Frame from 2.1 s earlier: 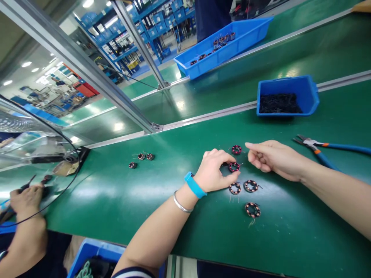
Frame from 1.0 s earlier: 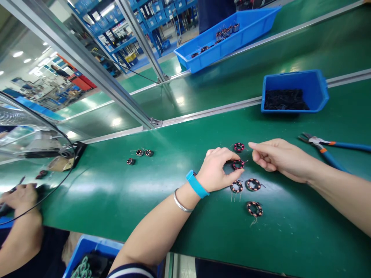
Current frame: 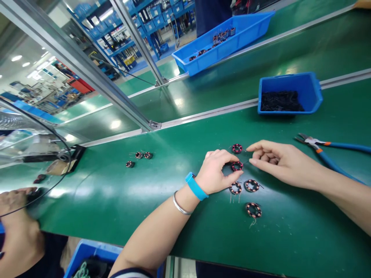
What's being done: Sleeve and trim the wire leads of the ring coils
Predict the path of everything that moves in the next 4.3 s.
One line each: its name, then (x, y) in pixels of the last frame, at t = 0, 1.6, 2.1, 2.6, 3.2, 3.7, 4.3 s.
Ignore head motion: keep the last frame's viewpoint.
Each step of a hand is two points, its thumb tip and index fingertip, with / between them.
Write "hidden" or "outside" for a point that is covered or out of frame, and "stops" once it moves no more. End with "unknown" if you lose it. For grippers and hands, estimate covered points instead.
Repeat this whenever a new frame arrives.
red-wound ring coil: (237, 166) (236, 174) stops
copper-wound ring coil: hidden (218, 160) (217, 158) (228, 158) (229, 158) (229, 159) (232, 161)
left hand: (243, 172)/(239, 165) (219, 170)/(222, 148) (224, 163)/(216, 157) (236, 164)/(232, 158) (236, 164)/(232, 159) (236, 165)/(233, 159) (236, 167)/(237, 151)
right hand: (243, 162)/(247, 159) (265, 102)/(275, 104) (241, 150)/(245, 154) (236, 149)/(234, 154) (236, 151)/(236, 155) (233, 154)/(235, 158) (237, 158)/(235, 165)

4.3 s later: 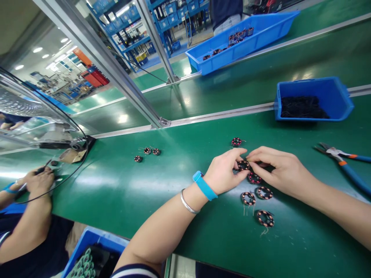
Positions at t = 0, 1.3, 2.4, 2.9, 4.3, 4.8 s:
red-wound ring coil: (236, 142) (236, 142) (240, 148) (241, 148) (240, 153) hidden
copper-wound ring coil: (264, 193) (264, 193) (264, 193) (264, 193) (264, 193) (269, 182)
copper-wound ring coil: (265, 219) (265, 219) (265, 219) (265, 219) (265, 219) (263, 198)
copper-wound ring coil: (243, 164) (261, 150) stops
left hand: (247, 172)/(249, 155) (235, 149)/(240, 140) (241, 154)/(241, 149) (244, 155)/(241, 149) (242, 161)/(245, 145) (247, 176)/(254, 166)
right hand: (249, 162)/(246, 169) (277, 104)/(287, 105) (246, 140)/(250, 137) (244, 139)/(247, 137) (243, 138)/(241, 137) (236, 130)/(240, 123)

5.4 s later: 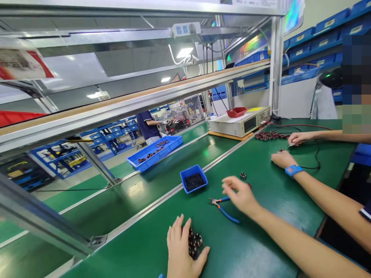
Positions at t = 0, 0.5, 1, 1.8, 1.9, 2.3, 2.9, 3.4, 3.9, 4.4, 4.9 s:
copper-wound ring coil: (198, 240) (198, 232) stops
copper-wound ring coil: (193, 252) (192, 239) stops
copper-wound ring coil: (243, 176) (243, 176) (243, 176) outside outside outside outside outside outside outside outside
left hand: (201, 244)/(196, 224) (263, 242)/(240, 209) outside/(206, 234) outside outside outside outside/(204, 277) outside/(206, 275) outside/(206, 276) outside/(201, 271) outside/(201, 263)
right hand: (218, 187)/(218, 181) (235, 178)/(235, 176) (209, 225)/(211, 218) (198, 256)/(206, 253) (202, 268)/(212, 268) (207, 266)/(216, 273) (196, 269)/(202, 275) (193, 267)/(198, 272) (194, 267)/(200, 275) (197, 265)/(201, 273) (200, 264)/outside

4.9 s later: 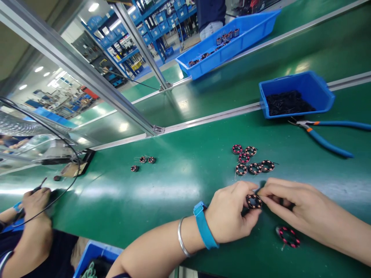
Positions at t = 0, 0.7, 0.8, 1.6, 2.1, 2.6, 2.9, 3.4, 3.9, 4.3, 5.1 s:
copper-wound ring coil: (254, 202) (231, 184) stops
red-wound ring coil: (288, 236) (293, 247) (289, 241) (269, 220) (259, 210) (258, 209) (259, 209) (257, 209) (260, 213) (255, 204) (248, 189)
copper-wound ring coil: hidden hidden hidden (357, 138) (357, 138) (357, 138) (357, 138) (357, 138) (357, 138) (357, 138) (348, 145)
left hand: (257, 212)/(258, 190) (290, 266)/(315, 231) (285, 256)/(305, 224) (269, 234)/(272, 222) (272, 218)/(260, 207) (272, 217)/(261, 205) (275, 219)/(261, 208) (271, 221)/(259, 207) (272, 225)/(261, 210) (256, 211)/(254, 202) (251, 192)/(252, 177)
right hand: (260, 193)/(262, 207) (277, 100)/(279, 105) (275, 96)/(277, 103) (274, 164)/(273, 162) (274, 201)/(265, 195) (266, 199)/(262, 195) (263, 201)/(260, 198) (270, 206)/(259, 207) (266, 205)/(261, 213) (287, 178)/(276, 172) (326, 135)/(336, 131)

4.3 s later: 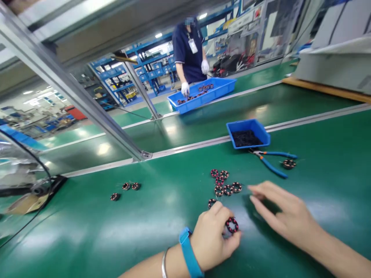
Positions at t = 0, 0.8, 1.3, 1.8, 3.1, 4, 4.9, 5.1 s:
red-wound ring coil: (232, 225) (226, 211) (223, 206) stops
copper-wound ring coil: (289, 164) (290, 169) (244, 224) (241, 229) (242, 236) stops
left hand: (236, 235)/(233, 225) (230, 215)/(230, 200) (250, 254)/(248, 205) (246, 244)/(247, 224) (252, 247)/(242, 235) (252, 246)/(245, 231) stops
right hand: (252, 197)/(245, 193) (277, 162)/(283, 159) (258, 226)/(248, 212) (249, 148)/(251, 142) (249, 211)/(252, 209) (240, 222)/(244, 224) (240, 224)/(245, 229) (241, 228)/(247, 234)

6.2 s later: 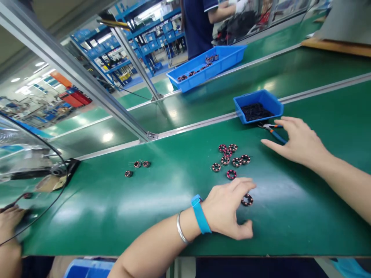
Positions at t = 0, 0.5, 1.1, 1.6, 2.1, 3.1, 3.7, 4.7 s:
copper-wound ring coil: (216, 167) (216, 167) (216, 167) (216, 167) (216, 167) (216, 167) (232, 183) (234, 192)
copper-wound ring coil: (247, 200) (245, 205) (249, 208) (248, 207) (250, 208) (153, 165) stops
blue-handled cutting pliers: (268, 127) (276, 131) stops
left hand: (254, 224)/(258, 189) (258, 210)/(246, 196) (272, 217)/(243, 199) (275, 218)/(244, 200) (278, 222)/(245, 201) (203, 180)/(198, 162) (239, 191)/(241, 180) (231, 174)/(216, 189)
right hand: (262, 142)/(267, 130) (271, 198)/(268, 185) (256, 195)/(267, 208) (255, 191)/(257, 198) (266, 176)/(263, 183) (278, 130)/(292, 113) (226, 189)/(227, 186) (231, 195)/(231, 191)

